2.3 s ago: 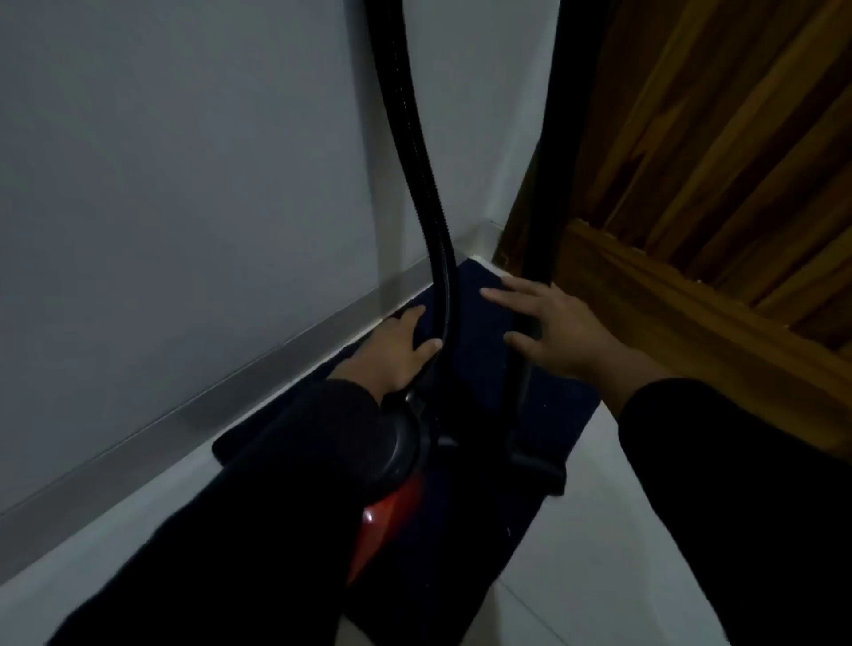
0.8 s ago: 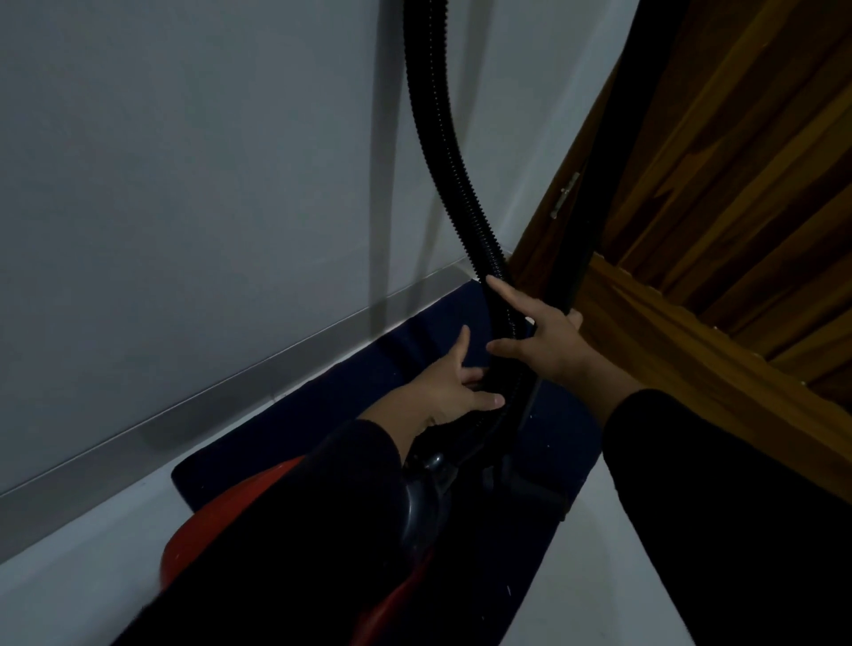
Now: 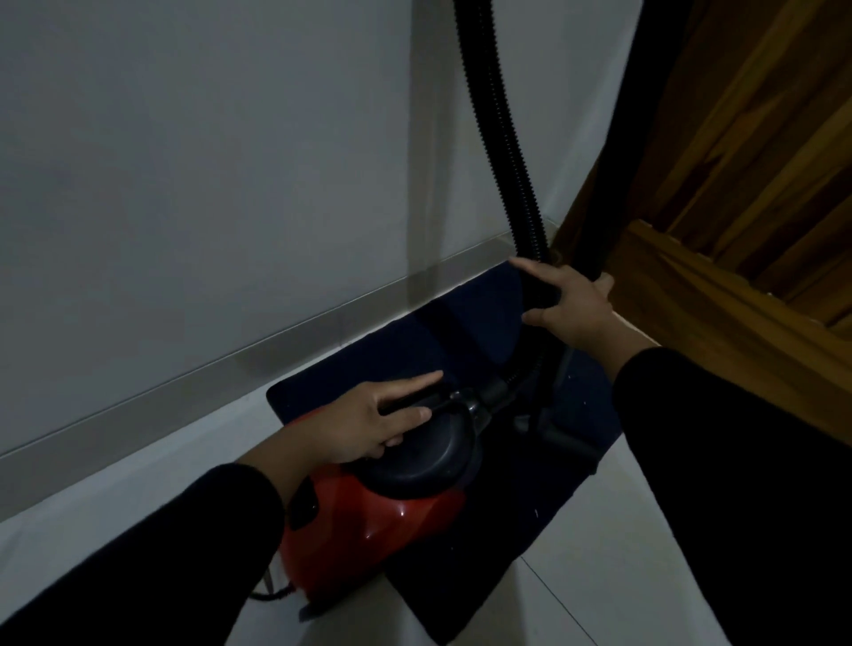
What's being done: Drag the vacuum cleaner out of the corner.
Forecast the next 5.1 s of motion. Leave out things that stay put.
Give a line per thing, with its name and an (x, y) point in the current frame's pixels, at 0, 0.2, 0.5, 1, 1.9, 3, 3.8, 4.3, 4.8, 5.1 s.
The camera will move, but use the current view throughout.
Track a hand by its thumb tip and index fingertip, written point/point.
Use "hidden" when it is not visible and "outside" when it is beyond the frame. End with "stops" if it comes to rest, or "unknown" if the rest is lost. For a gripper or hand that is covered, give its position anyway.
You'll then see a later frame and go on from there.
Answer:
red and black vacuum cleaner canister: (377, 495) (394, 499) (441, 490) hidden hidden hidden hidden hidden hidden hidden
black vacuum wand with floor nozzle: (590, 253) (595, 257) (661, 252) outside hidden hidden hidden hidden hidden hidden
left hand: (430, 411)/(449, 367) (447, 402)/(460, 360) (508, 385)/(516, 345) unknown
right hand: (524, 311)/(511, 253) (529, 309)/(515, 257) (570, 293)/(570, 251) outside unknown

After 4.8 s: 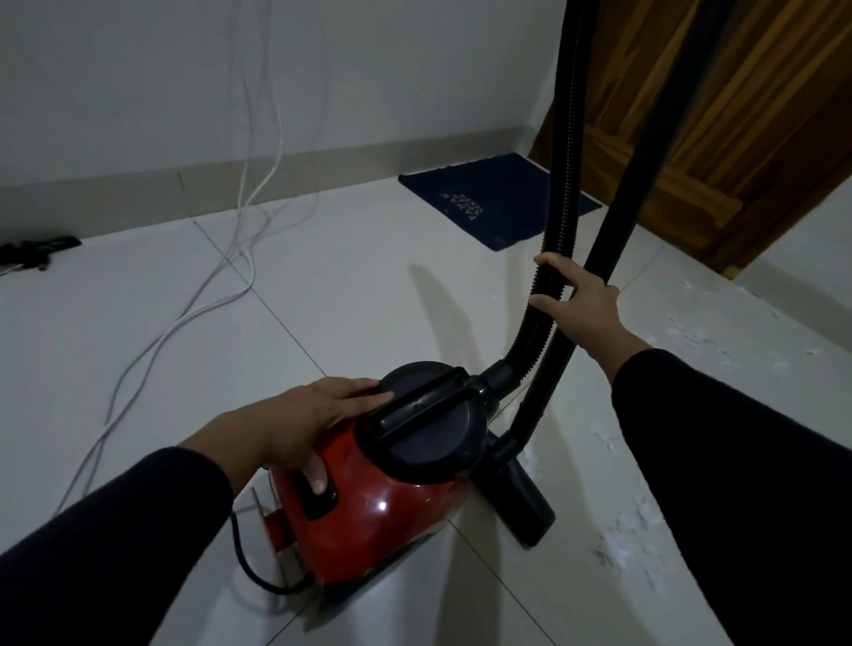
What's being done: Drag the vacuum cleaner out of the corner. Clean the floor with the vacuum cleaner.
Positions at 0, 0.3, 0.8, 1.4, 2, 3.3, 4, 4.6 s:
black vacuum wand with floor nozzle: (602, 260) (602, 256) (603, 266) (611, 230) outside hidden outside outside
left hand: (322, 490)/(394, 389) (322, 488)/(388, 394) (523, 230)/(607, 186) (591, 201)/(615, 185) outside unknown
right hand: (534, 297)/(534, 258) (530, 297)/(531, 256) (536, 301)/(557, 248) (614, 280)/(614, 290) outside/(796, 238) outside outside (713, 493)/(726, 493)

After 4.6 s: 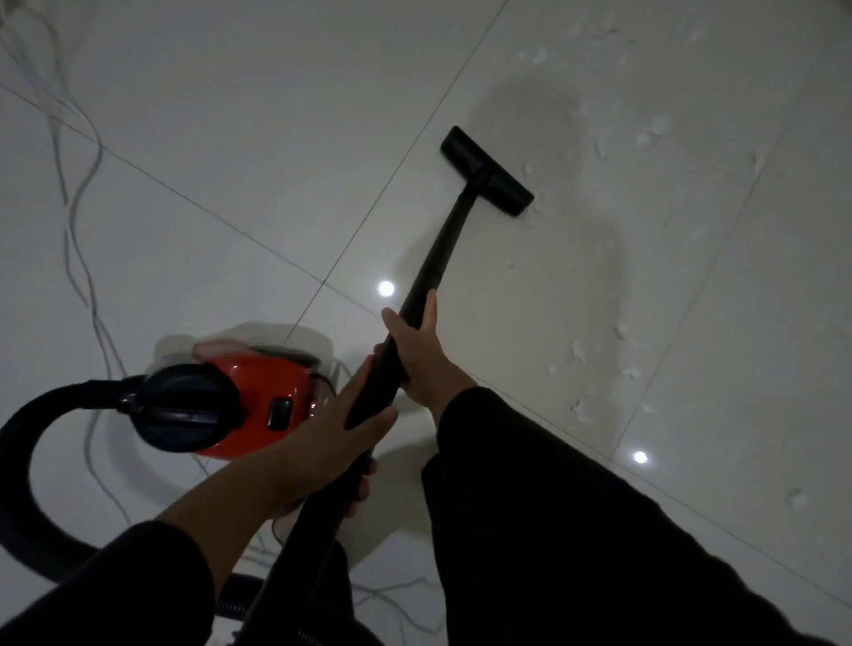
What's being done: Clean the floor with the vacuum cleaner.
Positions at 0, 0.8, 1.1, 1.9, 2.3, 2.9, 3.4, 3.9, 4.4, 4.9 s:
black vacuum wand with floor nozzle: (390, 366) (461, 200) (470, 115) outside outside outside outside outside outside outside
left hand: (400, 411)/(390, 347) (487, 206)/(478, 162) (496, 98)/(488, 65) outside outside outside outside outside outside outside
right hand: (380, 313)/(427, 290) (454, 172)/(490, 150) (470, 84)/(508, 79) outside outside outside outside outside outside outside

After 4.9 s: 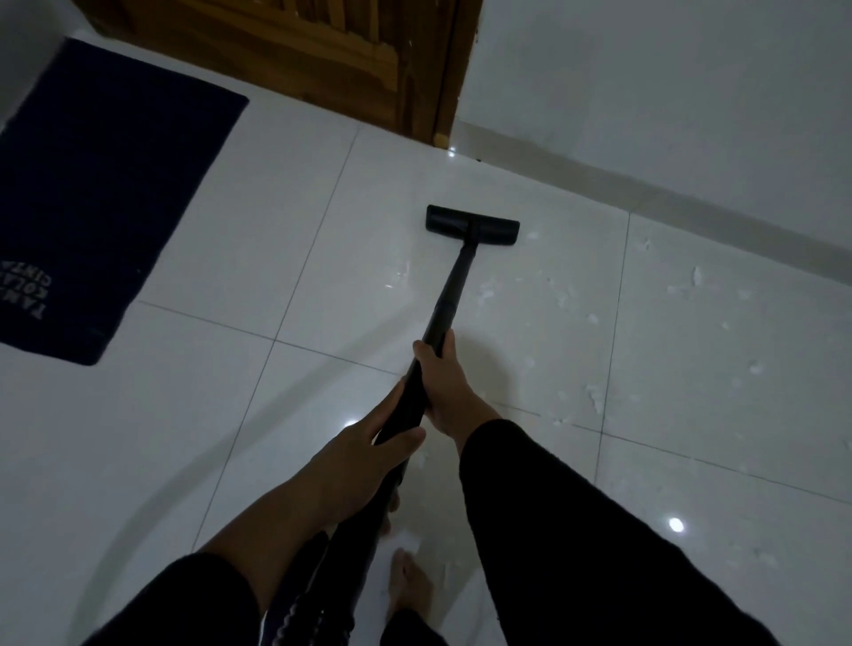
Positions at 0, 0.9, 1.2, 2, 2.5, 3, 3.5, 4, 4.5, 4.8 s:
black vacuum wand with floor nozzle: (411, 397) (300, 623) outside outside outside outside outside outside outside outside
left hand: (426, 427)/(420, 374) outside/(282, 622) outside outside outside outside outside unknown
right hand: (413, 347)/(434, 329) (322, 528)/(355, 492) (298, 584)/(346, 536) outside outside outside outside outside outside outside

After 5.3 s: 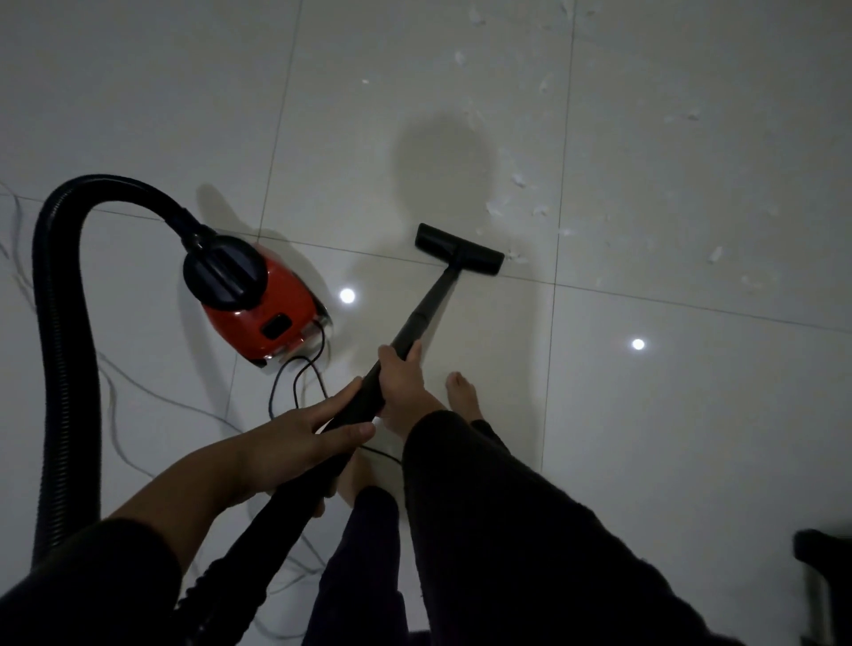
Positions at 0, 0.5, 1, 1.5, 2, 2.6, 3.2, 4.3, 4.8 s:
black vacuum wand with floor nozzle: (370, 392) (473, 376) (509, 294) (502, 240) (480, 161) (499, 30) outside outside outside
left hand: (376, 428)/(375, 369) (500, 396)/(477, 347) (552, 298)/(520, 260) (540, 240)/(508, 209) (512, 149)/(485, 123) (529, 2)/outside outside outside outside
right hand: (379, 350)/(416, 338) (467, 336)/(496, 322) (493, 263)/(509, 248) (486, 209)/(502, 195) (468, 134)/(485, 126) (487, 16)/(504, 16) outside outside outside

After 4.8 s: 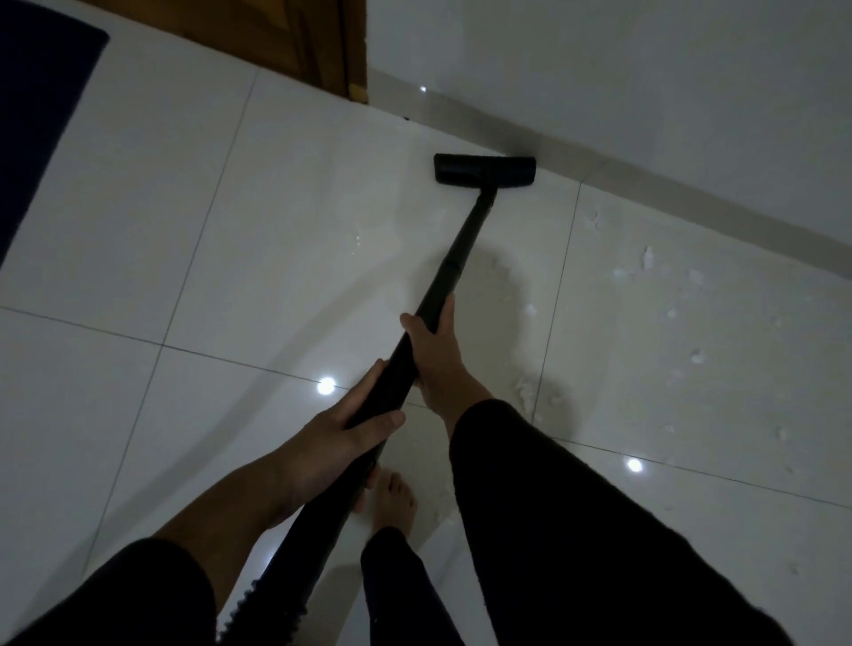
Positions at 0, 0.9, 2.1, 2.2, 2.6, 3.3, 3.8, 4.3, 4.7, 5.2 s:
black vacuum wand with floor nozzle: (397, 376) (525, 381) (386, 571) (381, 597) outside outside outside outside outside outside
left hand: (407, 414)/(390, 352) (558, 416)/(530, 356) outside/(377, 566) outside/(371, 593) outside outside outside outside outside outside
right hand: (400, 320)/(443, 294) (527, 328)/(563, 312) (398, 493)/(445, 461) (395, 517)/(441, 482) (401, 606)/(450, 561) outside outside outside outside outside

